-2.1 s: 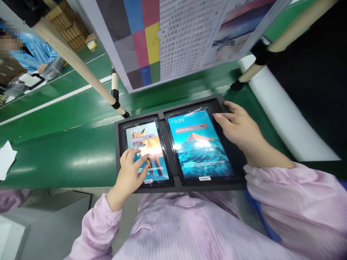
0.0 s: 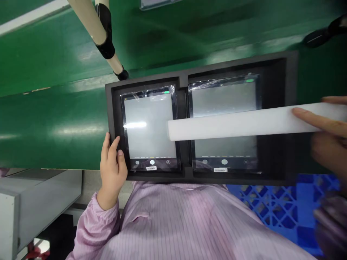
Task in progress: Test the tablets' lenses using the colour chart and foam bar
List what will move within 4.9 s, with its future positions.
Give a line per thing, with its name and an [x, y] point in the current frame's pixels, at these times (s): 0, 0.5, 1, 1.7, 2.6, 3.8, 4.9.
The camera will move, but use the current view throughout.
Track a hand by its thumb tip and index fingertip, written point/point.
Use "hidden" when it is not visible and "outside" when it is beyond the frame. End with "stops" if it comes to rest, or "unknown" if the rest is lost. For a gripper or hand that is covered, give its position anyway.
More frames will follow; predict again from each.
long white foam bar: hidden hidden [259, 123] [282, 131] [296, 130] [331, 130] [344, 169]
left hand: [119, 152]/[118, 138] [119, 151]/[119, 138] [117, 146]/[114, 138] [112, 166]/[104, 157] [112, 152]/[108, 146] [108, 147]/[92, 135] [95, 145]/[85, 135]

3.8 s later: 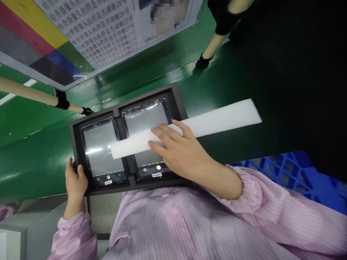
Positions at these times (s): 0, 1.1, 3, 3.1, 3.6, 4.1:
black tablet: [151, 139] [151, 139] [151, 139] [151, 139] [151, 139] [131, 142]
long white foam bar: [187, 129] [201, 154] [192, 155] [194, 155] [200, 160] [201, 159]
left hand: [81, 165]/[70, 158] [75, 166]/[68, 160] [108, 168]/[109, 154] [110, 168]/[110, 152] [107, 162]/[104, 148] [102, 149]/[106, 144]
right hand: [164, 146]/[152, 144] [191, 158]/[181, 146] [185, 159]/[180, 148] [184, 160]/[178, 148] [189, 158]/[177, 145] [188, 157]/[176, 145]

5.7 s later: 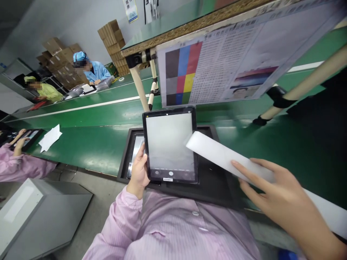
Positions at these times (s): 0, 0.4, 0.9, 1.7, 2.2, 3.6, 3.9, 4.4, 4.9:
black tablet: [171, 144] [167, 146] [167, 147] [177, 143] [187, 140] [206, 131] [201, 128] [203, 131] [205, 130]
long white foam bar: [266, 178] [272, 187] [281, 186] [325, 199] stops
left hand: [147, 153]/[145, 144] [144, 156]/[141, 146] [145, 156]/[142, 147] [155, 152]/[149, 141] [162, 151]/[156, 139] [166, 157]/[159, 138] [189, 172]/[161, 140] [204, 182]/[157, 142] [208, 183]/[156, 142]
right hand: [242, 175]/[232, 164] [245, 180]/[235, 169] [254, 179]/[239, 169] [235, 163]/[247, 139] [219, 178]/[229, 142] [280, 157]/[226, 138] [282, 162]/[261, 131] [262, 157]/[222, 144] [259, 157]/[221, 147]

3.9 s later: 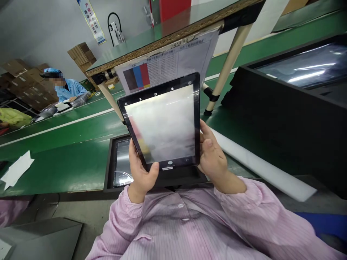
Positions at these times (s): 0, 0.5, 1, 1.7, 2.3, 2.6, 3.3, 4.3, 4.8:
black tablet: [163, 125] [165, 129] [166, 128] [157, 136] [151, 130] [143, 130] [146, 129] [148, 131] [147, 132]
long white foam bar: [252, 161] [252, 161] [252, 161] [252, 161] [252, 161] [252, 161] [252, 161] [252, 161] [223, 142]
left hand: [156, 161]/[132, 140] [172, 167]/[131, 143] [175, 167]/[130, 143] [130, 147]/[128, 135] [130, 138]/[130, 130] [126, 135]/[126, 128] [128, 136]/[126, 132] unknown
right hand: [205, 137]/[195, 120] [196, 136]/[178, 134] [196, 137]/[178, 137] [181, 159]/[186, 119] [165, 142]/[168, 120] [161, 129]/[157, 123] [171, 125]/[160, 118] [171, 125]/[155, 125] [216, 142]/[222, 134]

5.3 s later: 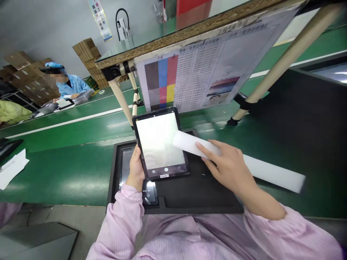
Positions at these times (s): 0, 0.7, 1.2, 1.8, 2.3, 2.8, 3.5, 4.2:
long white foam bar: [236, 161] [266, 170] [259, 171] [260, 168] [251, 167] [258, 166] [251, 166] [265, 168]
left hand: [139, 146]/[142, 140] [133, 147]/[138, 144] [135, 148]/[140, 144] [137, 145]/[141, 141] [136, 148]/[140, 144] stops
right hand: [206, 156]/[197, 145] [220, 161]/[208, 152] [219, 161]/[207, 153] [224, 163]/[208, 153] [222, 162]/[210, 154] [225, 163]/[211, 157] [218, 161]/[207, 154] [238, 169]/[218, 163]

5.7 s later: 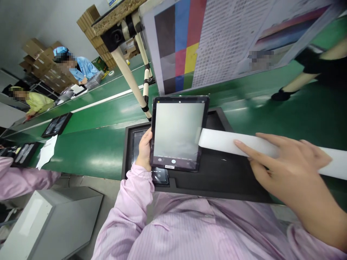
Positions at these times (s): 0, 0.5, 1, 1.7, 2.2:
black tablet: [178, 133] [175, 133] [174, 133] [207, 157] [207, 157]
long white foam bar: [274, 150] [302, 156] [320, 155] [220, 139] [230, 136]
left hand: [152, 131]/[155, 126] [149, 131]/[153, 128] [146, 131]/[152, 129] [163, 158]/[163, 144] [197, 195]/[180, 178]
right hand: [252, 151]/[236, 146] [259, 153]/[237, 146] [273, 152]/[256, 141] [210, 146]/[193, 134] [209, 140]/[199, 123]

